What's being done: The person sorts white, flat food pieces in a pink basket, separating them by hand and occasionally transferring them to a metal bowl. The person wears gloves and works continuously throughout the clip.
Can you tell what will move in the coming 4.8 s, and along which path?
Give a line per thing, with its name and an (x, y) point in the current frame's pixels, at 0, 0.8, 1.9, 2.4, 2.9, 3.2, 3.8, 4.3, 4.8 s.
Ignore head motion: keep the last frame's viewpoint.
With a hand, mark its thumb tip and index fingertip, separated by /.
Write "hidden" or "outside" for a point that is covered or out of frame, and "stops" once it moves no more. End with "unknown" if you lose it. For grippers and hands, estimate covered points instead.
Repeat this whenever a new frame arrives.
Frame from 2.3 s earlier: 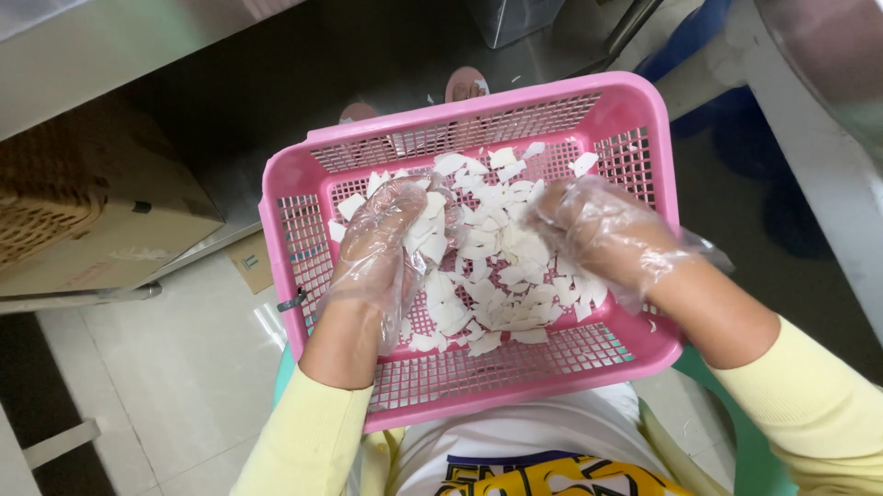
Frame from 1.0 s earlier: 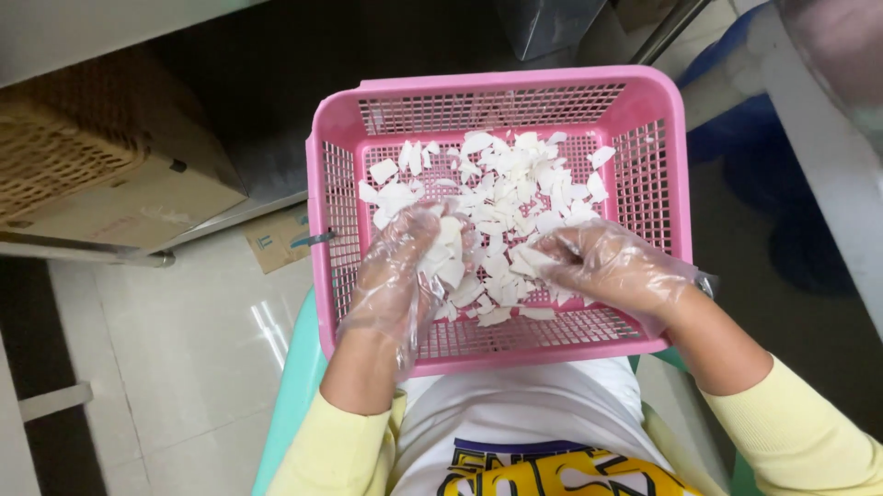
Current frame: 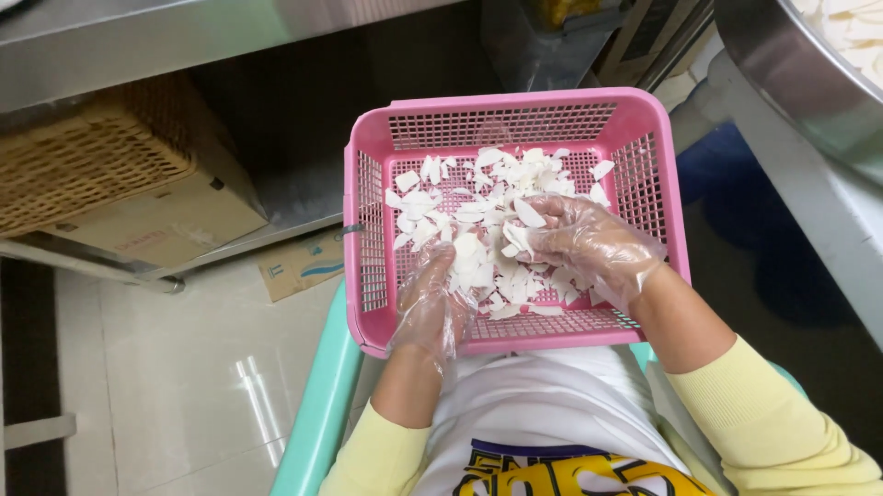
handful of white food slices: (469, 265) (466, 263) (417, 258) (415, 254) (418, 258) stops
small bunch of white food slices: (517, 238) (484, 236) hidden hidden hidden hidden hidden hidden hidden
left hand: (453, 255)/(446, 254) (445, 237)/(446, 244) (395, 234)/(395, 226) (394, 244)/(397, 233) stops
right hand: (531, 247)/(523, 213) (501, 229)/(486, 202) (474, 306)/(459, 267) (468, 299)/(461, 260) (479, 274)/(474, 260) (478, 269)/(475, 253) (480, 279)/(471, 267) (473, 261)/(471, 264) (473, 298)/(462, 287)

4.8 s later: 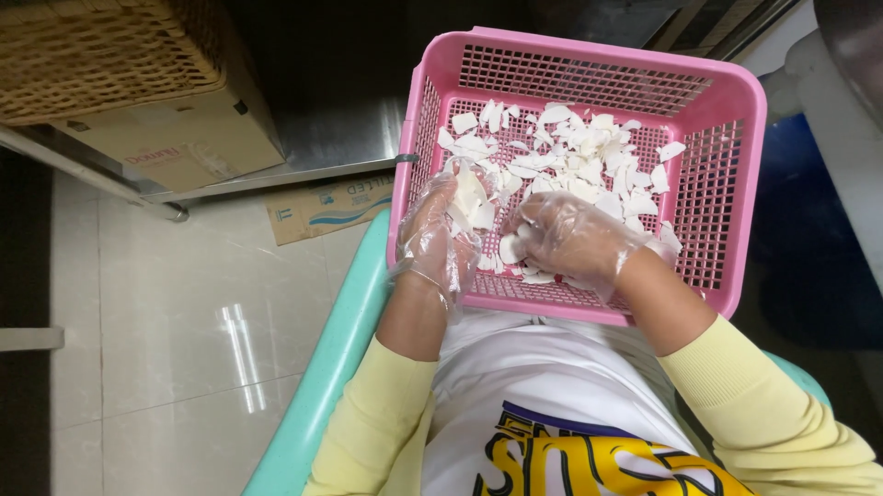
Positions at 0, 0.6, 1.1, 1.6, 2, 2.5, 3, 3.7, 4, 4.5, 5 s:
handful of white food slices: (470, 201) (467, 195) (466, 197) (463, 197) (461, 196) (455, 203) (455, 211) (426, 131) (437, 146) stops
left hand: (455, 172)/(450, 168) (455, 163)/(454, 154) (452, 171)/(450, 160) (450, 167)/(446, 157) (447, 166)/(444, 157) (442, 173)/(449, 166) (442, 182)/(446, 165) (387, 105)/(409, 84) (392, 120)/(417, 100) (389, 125)/(419, 101) (388, 131)/(421, 108)
right hand: (516, 249)/(504, 238) (535, 256)/(524, 230) (524, 259)/(522, 235) (502, 237)/(509, 217) (504, 242)/(517, 214) (548, 205)/(545, 189) outside (512, 177)/(499, 160) (500, 202)/(478, 189) (492, 192)/(486, 157) (488, 203)/(487, 186)

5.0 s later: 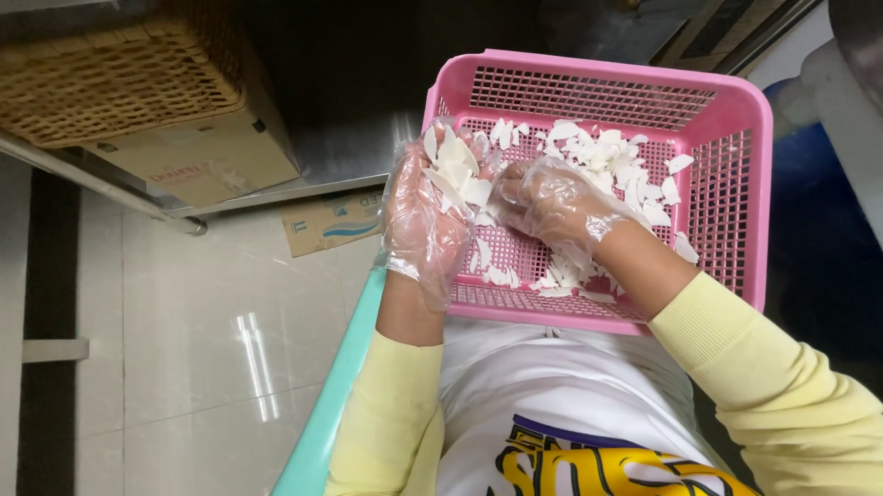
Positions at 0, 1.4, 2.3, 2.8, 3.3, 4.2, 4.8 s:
handful of white food slices: (454, 169) (462, 179) (491, 205) (480, 204) (478, 205) (484, 208) (476, 210)
left hand: (407, 149)/(438, 127) (426, 155)/(452, 139) (467, 174)/(488, 167) (455, 176)/(475, 165) (451, 179)/(472, 169) (458, 179)/(484, 168) (445, 181)/(469, 171)
right hand: (504, 217)/(502, 200) (535, 234)/(527, 214) (548, 201)/(537, 185) (574, 213)/(563, 207) (537, 244)/(539, 230) (543, 191)/(519, 174) (595, 199)/(583, 194)

